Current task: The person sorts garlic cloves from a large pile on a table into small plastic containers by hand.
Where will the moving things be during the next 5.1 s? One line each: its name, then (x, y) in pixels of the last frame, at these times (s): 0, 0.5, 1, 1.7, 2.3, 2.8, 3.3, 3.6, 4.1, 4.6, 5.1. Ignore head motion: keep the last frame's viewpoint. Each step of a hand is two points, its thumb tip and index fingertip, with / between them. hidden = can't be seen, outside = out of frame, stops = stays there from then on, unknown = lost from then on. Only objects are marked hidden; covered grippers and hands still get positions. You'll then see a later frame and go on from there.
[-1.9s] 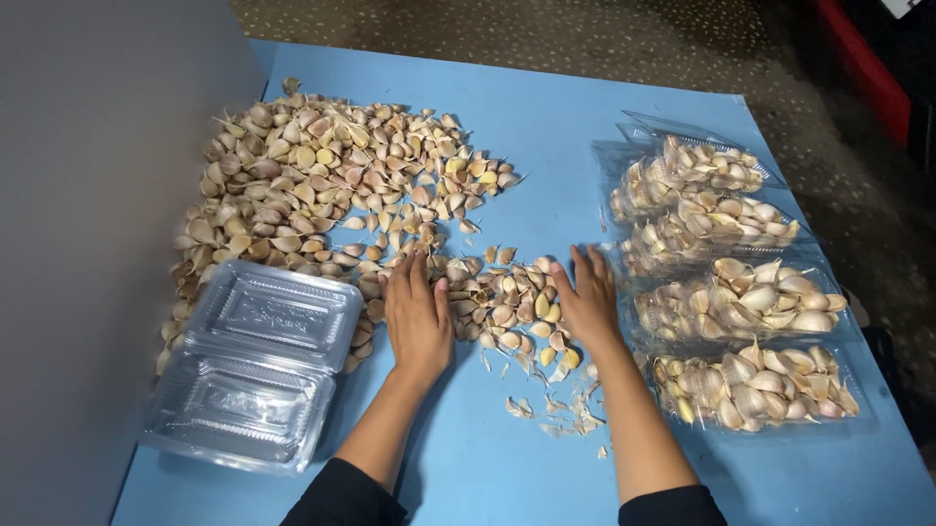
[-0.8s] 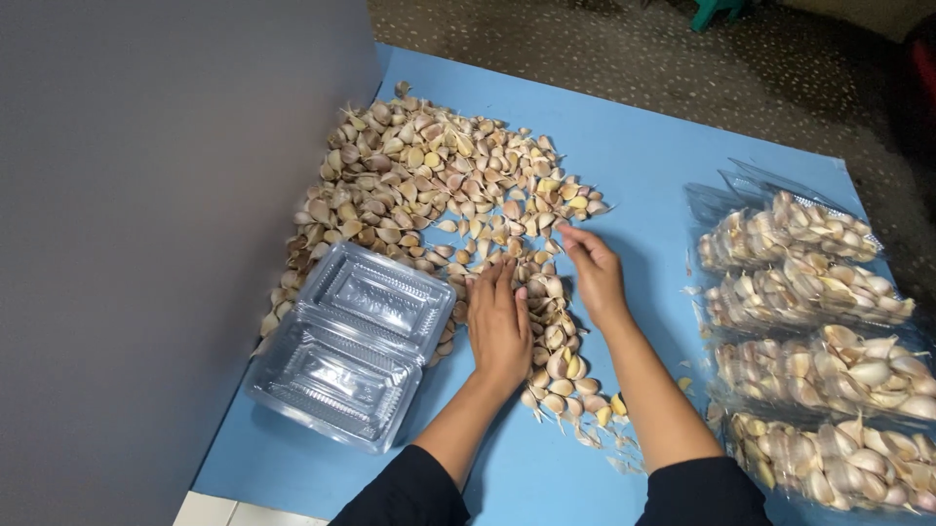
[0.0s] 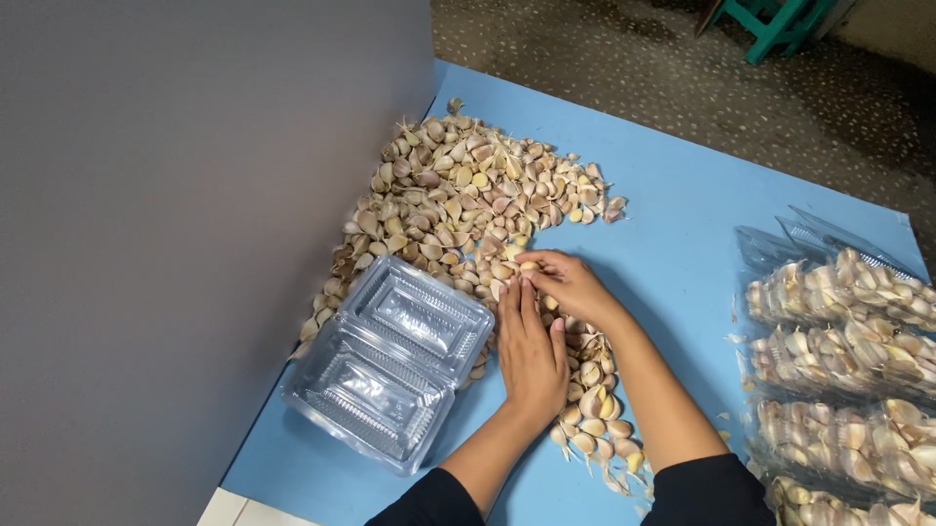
handful of garlic cloves: hidden hidden hidden (446, 142) (459, 144) (471, 161) (515, 212) (545, 256) (571, 321) (560, 361) (544, 350)
left hand: (557, 318)/(528, 279) (557, 323)/(538, 286) (492, 259)/(473, 232) (439, 190)/(423, 162) (445, 139)/(427, 122) (467, 166)/(458, 159) (522, 214)/(505, 208) (551, 270)/(534, 249) (564, 338)/(558, 309) (535, 375)/(524, 337) (460, 368)/(454, 362)
right hand: (528, 274)/(515, 254) (502, 241)/(495, 225) (502, 248)/(503, 232) (492, 200)/(488, 183) (464, 137)/(482, 124) (471, 141)/(480, 143) (527, 208)/(520, 205) (553, 252)/(548, 245) (585, 325)/(569, 320) (595, 340)/(603, 313) (612, 373)/(625, 357)

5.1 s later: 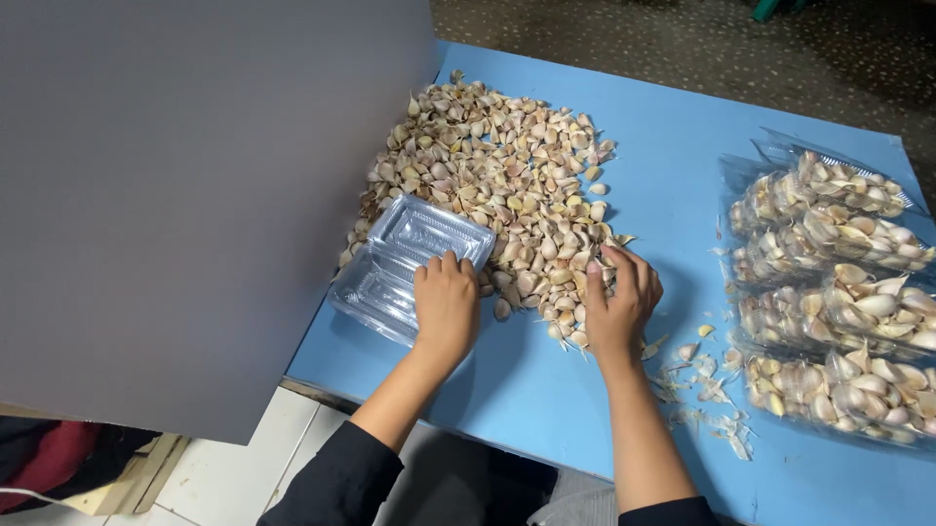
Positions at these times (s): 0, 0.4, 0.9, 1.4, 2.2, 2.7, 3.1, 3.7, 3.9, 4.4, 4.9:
clear plastic clamshell container: (409, 272) (409, 272) (417, 273) (415, 272) (410, 270) (410, 269) (411, 267) (485, 217) (534, 229) (588, 314) (574, 360)
left hand: (468, 279)/(463, 274) (471, 286)/(461, 276) (473, 287)/(463, 274) (468, 288)/(464, 275) (462, 286)/(456, 275) (463, 277)/(458, 274) (465, 269)/(461, 267) (484, 268)/(461, 225) (468, 252)/(428, 197) (540, 298)/(515, 252) (533, 334)/(527, 324)
right hand: (591, 266)/(601, 250) (578, 268)/(587, 255) (577, 270)/(583, 260) (578, 269)/(581, 259) (573, 269)/(575, 259) (558, 269)/(559, 261) (496, 267)/(492, 260) (531, 241)/(524, 242) (582, 253)/(579, 250) (664, 304)/(660, 299) (640, 333)/(641, 323)

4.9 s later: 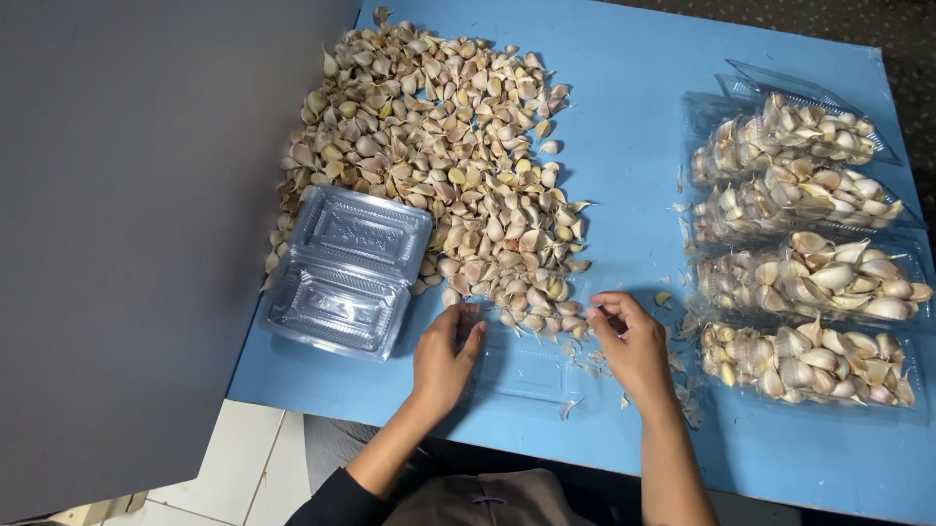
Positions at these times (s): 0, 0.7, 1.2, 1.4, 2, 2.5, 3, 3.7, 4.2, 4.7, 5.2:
clear plastic clamshell container: (529, 345) (530, 341) (536, 337) (535, 338) (535, 338) (535, 338) (535, 338) (527, 330) stops
left hand: (483, 326)/(478, 314) (483, 326)/(477, 307) (489, 322)/(482, 307) (488, 297)/(465, 289) (498, 262)/(477, 249) (494, 269)/(482, 260) (492, 265)/(475, 254) (484, 255)/(471, 247) (480, 268)/(465, 265) stops
right hand: (594, 315)/(594, 304) (501, 250)/(504, 210) (544, 220)/(533, 196) (560, 207)/(558, 185) (560, 246)/(555, 222) (522, 220)/(520, 202) (578, 229)/(570, 208) (602, 276)/(602, 258) (487, 238)/(486, 241) (544, 274)/(538, 277) (561, 272)/(556, 289)

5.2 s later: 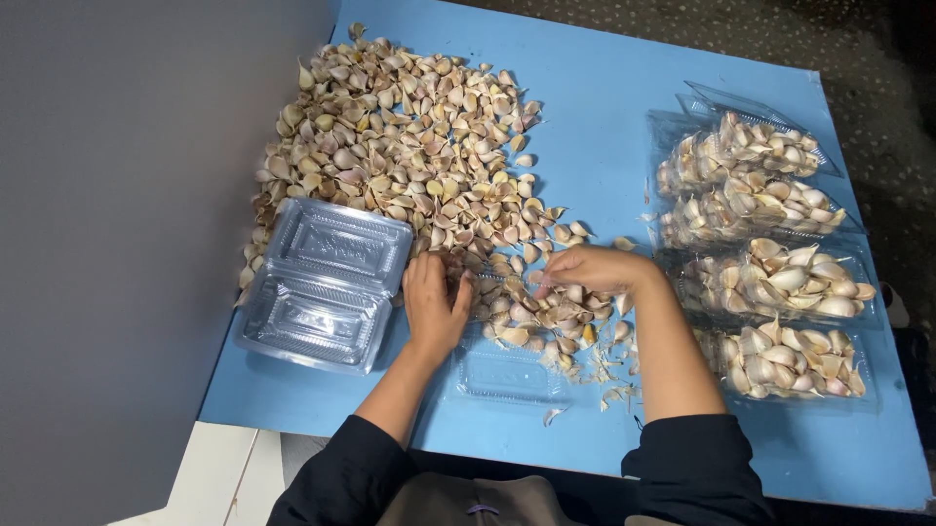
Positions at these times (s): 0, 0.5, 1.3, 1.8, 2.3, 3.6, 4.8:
pointed garlic clove: hidden hidden hidden hidden (585, 318) (498, 368) (498, 368)
left hand: (465, 278)/(447, 281) (468, 268)/(453, 265) (463, 267)/(453, 252) stops
right hand: (541, 279)/(536, 296) (612, 289)/(600, 274) (597, 316)/(599, 309) (600, 305)/(599, 296) (596, 304)/(587, 297) (627, 294)/(623, 274) (578, 305)/(593, 282)

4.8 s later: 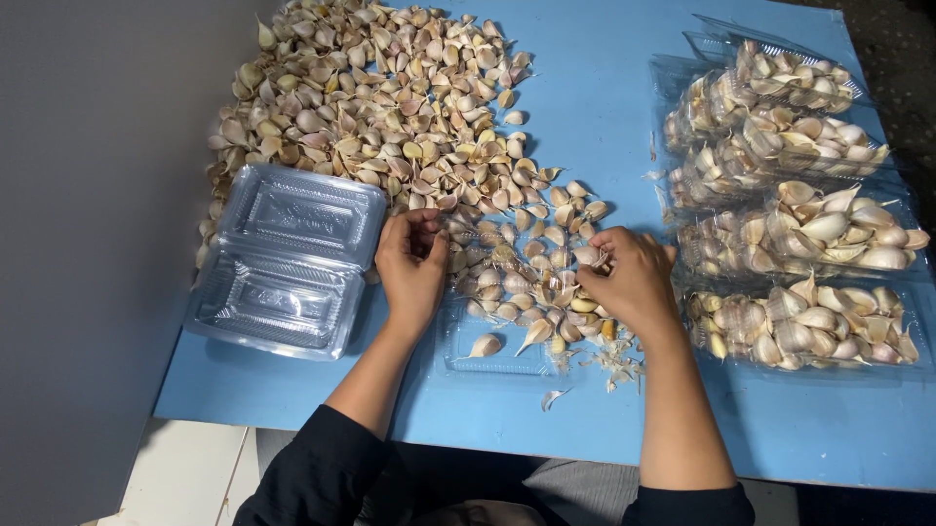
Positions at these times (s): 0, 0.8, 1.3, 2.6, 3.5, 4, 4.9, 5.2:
slender garlic clove: (537, 333) (537, 333) (537, 333) (537, 333) (526, 331) (519, 330) (510, 329) (510, 329)
plump garlic clove: hidden hidden (583, 265) (595, 278) (497, 357) stops
tan garlic clove: hidden hidden hidden hidden hidden hidden (612, 290) (582, 296)
right hand: (577, 273)/(593, 247) (622, 235)/(623, 217) (576, 279)/(580, 255) (600, 268)/(598, 264) (537, 363)/(538, 350) (538, 374)/(534, 348) (602, 309)/(601, 275) (581, 312)/(578, 289)

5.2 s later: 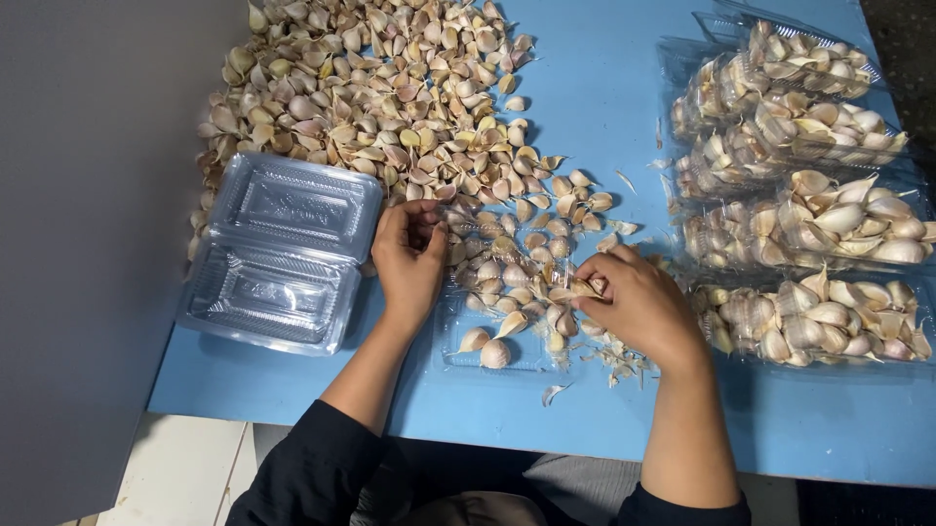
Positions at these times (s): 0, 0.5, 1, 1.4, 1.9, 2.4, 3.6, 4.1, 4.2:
tan garlic clove: (585, 289) (591, 283) (589, 287) (586, 290) (523, 339) stops
pale garlic clove: hidden hidden hidden hidden hidden (600, 283) (556, 316) (539, 337) (539, 337)
right hand: (584, 305)/(581, 281) (593, 289)/(585, 281) (579, 300)/(579, 287) (573, 300)/(577, 288) (594, 306)/(586, 294) (602, 296)/(601, 286) (561, 316)/(554, 311) (612, 279)/(615, 262) (600, 286)/(597, 268)

